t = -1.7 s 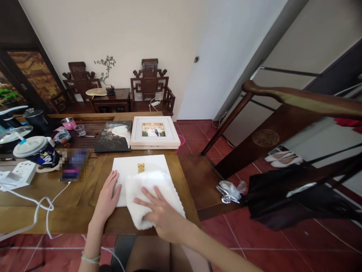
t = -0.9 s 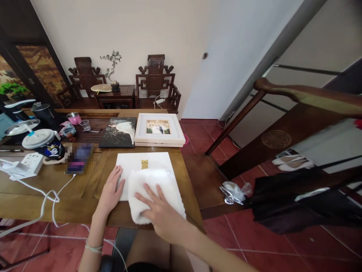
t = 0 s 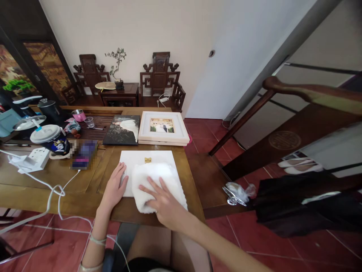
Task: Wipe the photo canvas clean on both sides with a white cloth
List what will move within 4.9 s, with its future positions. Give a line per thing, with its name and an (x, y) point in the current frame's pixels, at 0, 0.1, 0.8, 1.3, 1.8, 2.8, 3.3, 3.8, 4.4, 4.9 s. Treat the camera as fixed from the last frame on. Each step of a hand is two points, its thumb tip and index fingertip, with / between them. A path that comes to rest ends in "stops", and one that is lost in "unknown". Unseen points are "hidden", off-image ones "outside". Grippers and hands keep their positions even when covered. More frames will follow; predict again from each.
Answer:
white cloth: (157, 186) (157, 179) (156, 191) (149, 160) (148, 174) (161, 166) (149, 157) (177, 187) (172, 164) (174, 175)
right hand: (161, 205)/(146, 208) (163, 200)/(146, 201) (160, 212)/(143, 213) (142, 177)/(132, 171) (158, 190)/(141, 190) (166, 185)/(148, 181) (153, 170)/(138, 166) (186, 209)/(169, 210) (172, 181)/(157, 176) (178, 194)/(163, 191)

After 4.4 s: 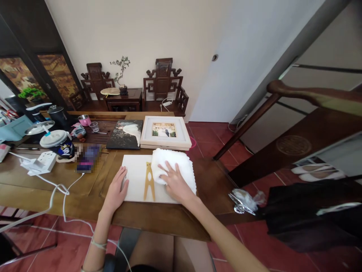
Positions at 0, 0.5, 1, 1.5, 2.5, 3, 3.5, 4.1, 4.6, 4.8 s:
white cloth: (173, 168) (175, 180) (175, 179) (169, 163) (161, 161) (163, 157) (182, 200) (147, 171) (143, 169) (143, 186)
left hand: (128, 180)/(129, 170) (128, 180)/(129, 170) (128, 180)/(129, 170) (128, 180)/(129, 170) (127, 179)/(130, 171) (126, 179)/(129, 171) (127, 179)/(129, 170) (122, 181)/(124, 166) (123, 182)/(123, 166) (121, 184)/(126, 167)
right hand: (173, 186)/(159, 181) (180, 199)/(164, 196) (174, 198)/(160, 192) (166, 178)/(152, 170) (160, 172)/(150, 169) (153, 167)/(149, 162) (195, 231)/(172, 225) (144, 191)/(133, 185) (135, 185)/(128, 182) (135, 207)/(128, 205)

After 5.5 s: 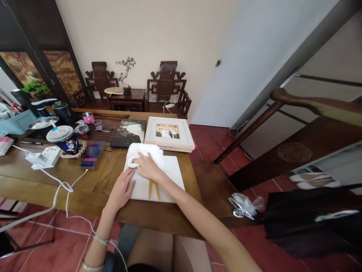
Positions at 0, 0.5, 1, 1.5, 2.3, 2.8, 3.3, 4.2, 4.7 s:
white cloth: (144, 157) (177, 178) (167, 177) (168, 186) (184, 188) (183, 182) (164, 190) (198, 185) (219, 182)
wedding photo canvas with white back: (153, 177) (153, 177) (153, 177) (153, 177) (153, 177) (151, 177) (141, 198) (163, 195) (154, 193)
left hand: (135, 181)/(137, 170) (134, 181)/(138, 170) (133, 180)/(137, 170) (132, 179)/(136, 170) (132, 179)/(130, 168) (123, 173)/(120, 164) unknown
right hand: (135, 167)/(133, 163) (178, 201)/(164, 194) (159, 194)/(148, 184) (179, 212)/(159, 209) (193, 214)/(178, 213) (188, 204)/(176, 203) (161, 215)/(153, 215) (185, 188)/(180, 185) (207, 188)/(208, 184)

